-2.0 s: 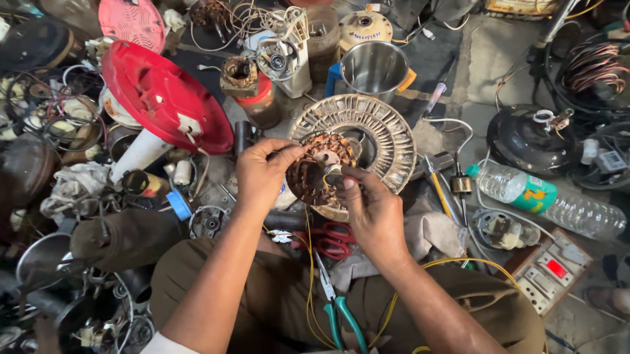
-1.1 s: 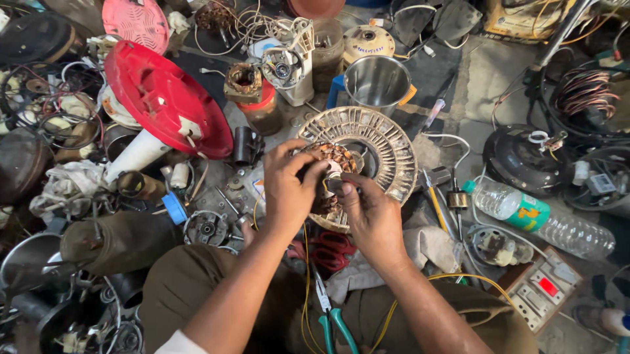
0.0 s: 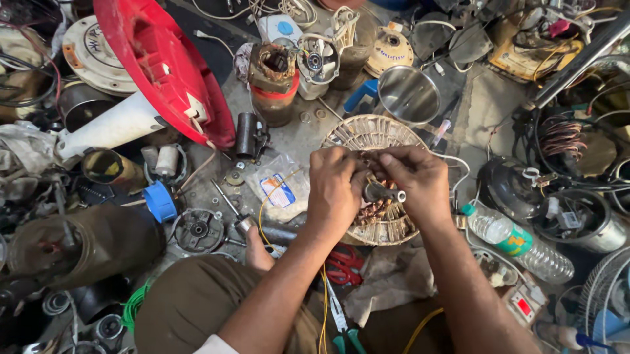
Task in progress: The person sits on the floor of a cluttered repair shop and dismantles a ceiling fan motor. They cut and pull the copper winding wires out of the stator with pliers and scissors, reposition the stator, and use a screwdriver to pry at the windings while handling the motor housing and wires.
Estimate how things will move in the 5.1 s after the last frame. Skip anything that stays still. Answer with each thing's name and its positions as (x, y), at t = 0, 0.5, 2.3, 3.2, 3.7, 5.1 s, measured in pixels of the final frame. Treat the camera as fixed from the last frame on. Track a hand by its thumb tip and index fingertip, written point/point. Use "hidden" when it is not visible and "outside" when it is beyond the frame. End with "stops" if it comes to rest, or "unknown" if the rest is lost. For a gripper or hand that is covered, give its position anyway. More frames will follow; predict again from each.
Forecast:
left hand: (362, 177)/(359, 167) (362, 176)/(361, 163) (352, 184)/(355, 172) (358, 184)/(359, 171) (357, 180)/(354, 168) (363, 158)/(365, 153)
right hand: (384, 158)/(382, 154) (390, 158)/(388, 157) (503, 110)/(493, 126) (368, 145)/(369, 160) (381, 148)/(379, 155) outside/(356, 339)

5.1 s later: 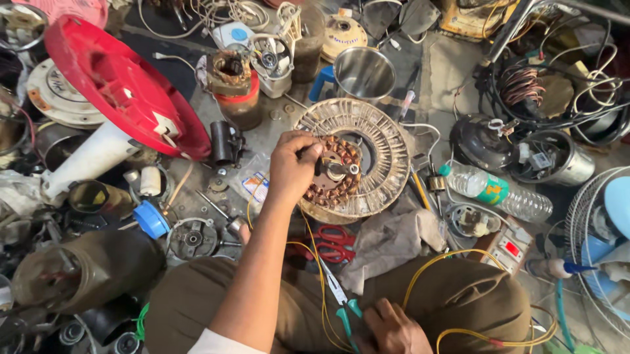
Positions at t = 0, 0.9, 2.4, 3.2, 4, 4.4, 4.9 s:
green-handled long-nose pliers: (345, 306) (389, 292) (364, 152) (411, 129) (385, 171) (382, 176) (378, 194)
left hand: (326, 136)/(327, 131) (332, 143)/(329, 135) (333, 151)/(338, 140) (331, 154)/(337, 140) (317, 149)/(318, 138) (318, 152)/(322, 144) (325, 161)/(323, 151)
right hand: (350, 334)/(358, 305) (401, 328)/(389, 308) (384, 185)/(369, 166) (403, 165)/(399, 152) (400, 198)/(393, 178) (399, 206)/(389, 183) (392, 224)/(384, 205)

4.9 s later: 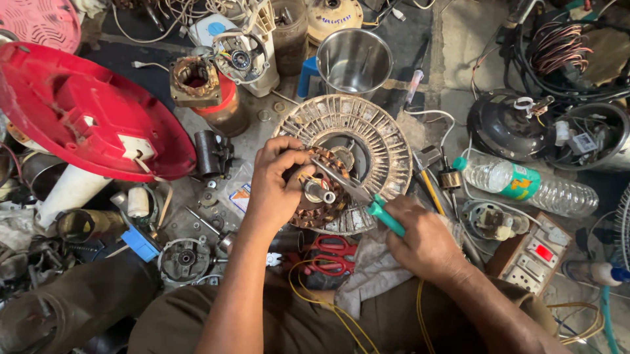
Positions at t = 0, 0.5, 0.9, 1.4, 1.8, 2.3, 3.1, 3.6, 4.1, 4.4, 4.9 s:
green-handled long-nose pliers: (374, 206) (375, 204) (378, 206) (380, 204) (386, 199) (379, 206) stops

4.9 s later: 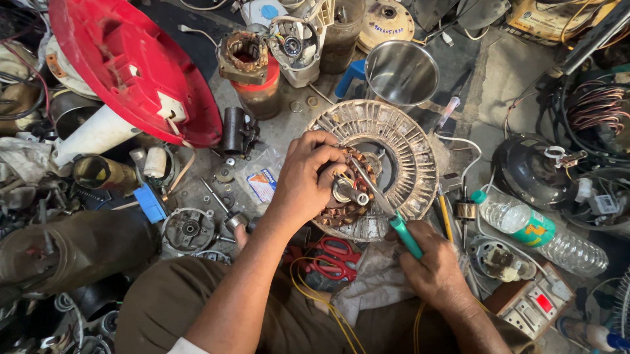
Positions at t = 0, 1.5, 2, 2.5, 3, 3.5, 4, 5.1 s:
green-handled long-nose pliers: (397, 220) (388, 227) (392, 223) (510, 197) (439, 192) (420, 198) (418, 192) (432, 200)
left hand: (341, 169)/(339, 162) (343, 167)/(344, 158) (343, 165)/(343, 159) (344, 164)/(344, 155) (337, 152)/(340, 145) (331, 174)/(349, 162) (332, 162)/(334, 156) (328, 165)/(330, 158)
right hand: (408, 255)/(396, 235) (397, 261)/(388, 246) (402, 265)/(391, 252) (467, 227)/(471, 204) (434, 226)/(428, 205) (419, 229)/(427, 207) (405, 210)/(419, 185) (350, 158)/(351, 142)

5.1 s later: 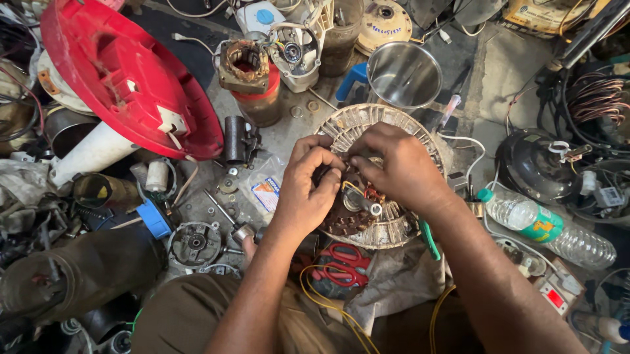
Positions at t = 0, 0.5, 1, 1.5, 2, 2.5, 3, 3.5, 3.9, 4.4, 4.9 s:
copper-wound fan stator with shaft: (351, 197) (351, 197) (352, 196) (348, 197) (348, 195) (352, 200) (361, 201) (353, 197) (355, 195) (360, 193) (363, 191)
left hand: (336, 173)/(337, 167) (337, 173)/(339, 166) (338, 173)/(339, 166) (327, 155)/(331, 142) (328, 155)/(334, 149) (334, 169)/(333, 160) (331, 178)/(334, 162) (331, 184)/(326, 160) (327, 184)/(332, 159) (333, 183)/(336, 160) (339, 186)/(344, 163)
right hand: (358, 165)/(358, 149) (356, 163)/(358, 150) (365, 165)/(366, 154) (357, 167)/(358, 156) (360, 181)/(362, 170) (376, 195)/(384, 170) (383, 191)/(391, 164) (385, 192)/(391, 168) (385, 191)/(391, 166) (396, 204)/(384, 177) (397, 220)/(372, 179)

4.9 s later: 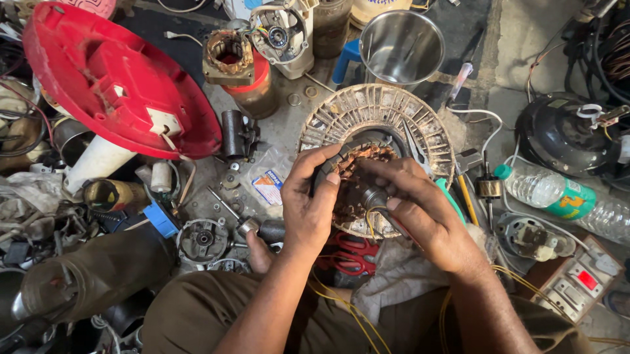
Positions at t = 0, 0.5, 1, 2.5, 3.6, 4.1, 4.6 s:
copper-wound fan stator with shaft: (358, 180) (360, 181) (359, 182) (351, 182) (368, 191) (366, 197) (365, 203)
left hand: (334, 176)/(337, 151) (335, 176)/(339, 150) (335, 178)/(339, 152) (318, 202)/(307, 175) (401, 144)/(378, 140) unknown
right hand: (394, 209)/(367, 166) (397, 209)/(364, 171) (396, 212)/(363, 180) (412, 203)/(402, 192) (375, 161)/(370, 130) unknown

